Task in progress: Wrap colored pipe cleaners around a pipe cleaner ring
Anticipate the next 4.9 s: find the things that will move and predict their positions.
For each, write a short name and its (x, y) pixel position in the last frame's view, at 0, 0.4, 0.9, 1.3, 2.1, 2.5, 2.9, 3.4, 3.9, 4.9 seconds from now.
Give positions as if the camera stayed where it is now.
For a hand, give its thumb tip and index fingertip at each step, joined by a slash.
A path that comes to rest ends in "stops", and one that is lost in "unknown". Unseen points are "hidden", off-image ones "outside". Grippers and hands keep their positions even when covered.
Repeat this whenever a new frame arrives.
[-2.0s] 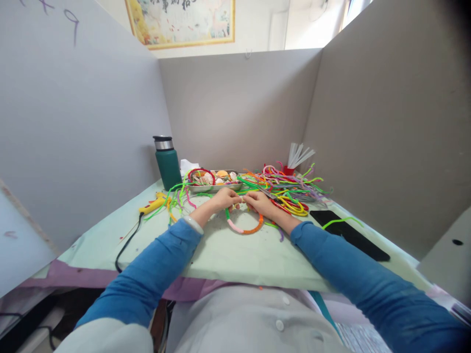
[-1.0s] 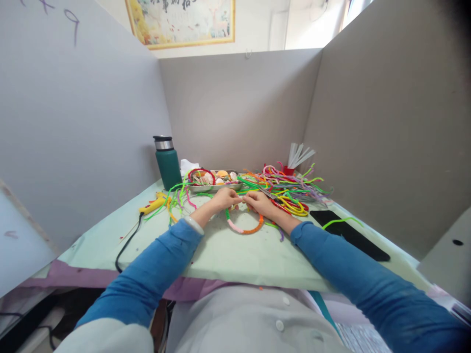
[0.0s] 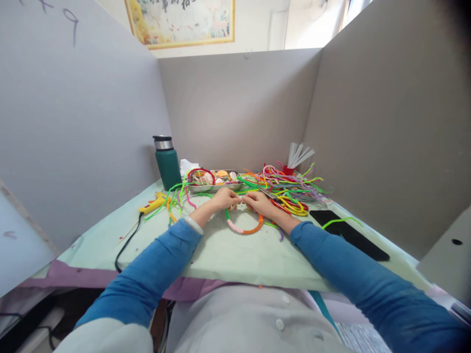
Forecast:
left hand: (243, 200)/(237, 207) (244, 200)/(237, 207) (245, 200)/(238, 206) (246, 200)/(237, 208) (246, 203)/(242, 209) (245, 206)/(243, 212) (238, 212)/(245, 212) (244, 208)/(242, 210) (246, 201)/(244, 206) (249, 201)/(242, 206)

